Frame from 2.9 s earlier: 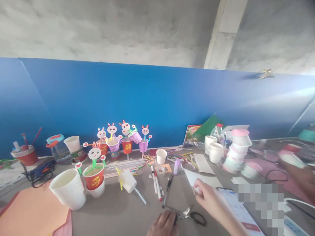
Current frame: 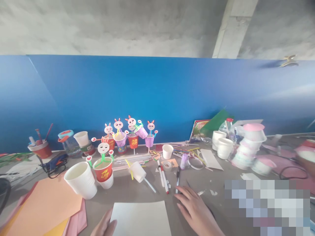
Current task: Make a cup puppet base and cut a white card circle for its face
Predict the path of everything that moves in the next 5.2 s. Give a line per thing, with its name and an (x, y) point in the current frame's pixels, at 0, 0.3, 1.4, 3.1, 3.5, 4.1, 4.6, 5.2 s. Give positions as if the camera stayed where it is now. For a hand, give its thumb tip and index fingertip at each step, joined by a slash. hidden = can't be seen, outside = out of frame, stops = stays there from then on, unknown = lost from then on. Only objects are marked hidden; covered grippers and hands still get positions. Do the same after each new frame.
white card sheet: (140, 220) (148, 220) (148, 213) (141, 216) stops
white paper cup: (168, 151) (168, 151) (168, 151) (165, 150) (166, 214) (165, 220) (163, 223) (164, 225)
right hand: (181, 203)/(173, 199) (173, 215)/(165, 201) (170, 176)/(175, 186) (164, 152)/(163, 143) (172, 224)/(158, 195) outside/(155, 199) (175, 217)/(162, 213) (176, 220)/(163, 220)

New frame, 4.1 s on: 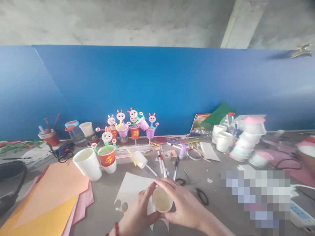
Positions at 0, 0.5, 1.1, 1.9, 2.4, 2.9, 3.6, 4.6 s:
black pen: (176, 168) (176, 168) (176, 168) (176, 168) (176, 168) (172, 174) (181, 172) (181, 168)
left hand: (156, 215)/(158, 182) (154, 215)/(156, 186) (157, 216)/(159, 192) stops
right hand: (164, 216)/(154, 181) (171, 195)/(160, 193) (172, 197)/(161, 199) (169, 198)/(164, 204) (173, 184)/(167, 185) (178, 169)/(174, 172) (177, 164)/(173, 163) (178, 165)/(181, 173)

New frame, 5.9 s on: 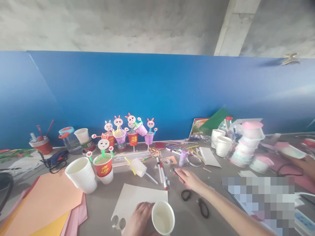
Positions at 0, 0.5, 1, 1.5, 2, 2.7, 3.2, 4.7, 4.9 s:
black pen: (179, 176) (180, 176) (180, 174) (178, 179) (178, 176) (182, 183) (182, 184) (184, 193) (183, 194)
right hand: (174, 171)/(179, 178) (174, 171)/(176, 179) (173, 171)/(176, 177) (170, 176)/(171, 182) (170, 172)/(173, 180) (172, 173)/(174, 180) (172, 172)/(172, 177) (171, 175)/(170, 182) (170, 180)/(168, 182)

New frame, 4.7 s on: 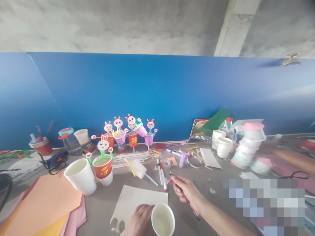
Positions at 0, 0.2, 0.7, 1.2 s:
white card sheet: (137, 205) (137, 205) (142, 206) (156, 214)
white paper cup: (163, 220) (163, 220) (167, 218) (191, 223)
black pen: (184, 195) (183, 196) (175, 188) (158, 181)
small translucent cup with straws: (138, 169) (138, 169) (138, 169) (134, 176)
left hand: outside/(159, 207) outside/(159, 207) (148, 222)/(148, 190) (145, 207)/(148, 196)
right hand: (171, 177)/(170, 183) (170, 181)/(168, 184) (169, 186)/(162, 179) (158, 185)/(150, 174)

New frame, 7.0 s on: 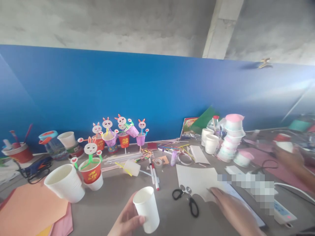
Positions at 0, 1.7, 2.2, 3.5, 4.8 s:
white card sheet: (199, 182) (118, 221) stops
white paper cup: (147, 209) (132, 215) (144, 216) stops
left hand: (143, 217)/(147, 189) (132, 226)/(130, 201) (144, 228)/(141, 200) (144, 228)/(141, 202) (143, 230)/(142, 201)
right hand: (222, 199)/(209, 192) outside outside outside outside/(180, 235)

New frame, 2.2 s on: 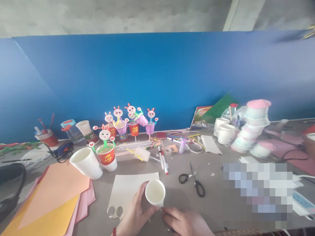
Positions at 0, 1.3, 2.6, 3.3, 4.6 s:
black pen: hidden hidden (200, 220) (178, 206) (178, 199)
right hand: (176, 232)/(160, 220) (180, 233)/(161, 219) (200, 217)/(189, 212) (168, 210)/(171, 212) (170, 204)/(171, 206)

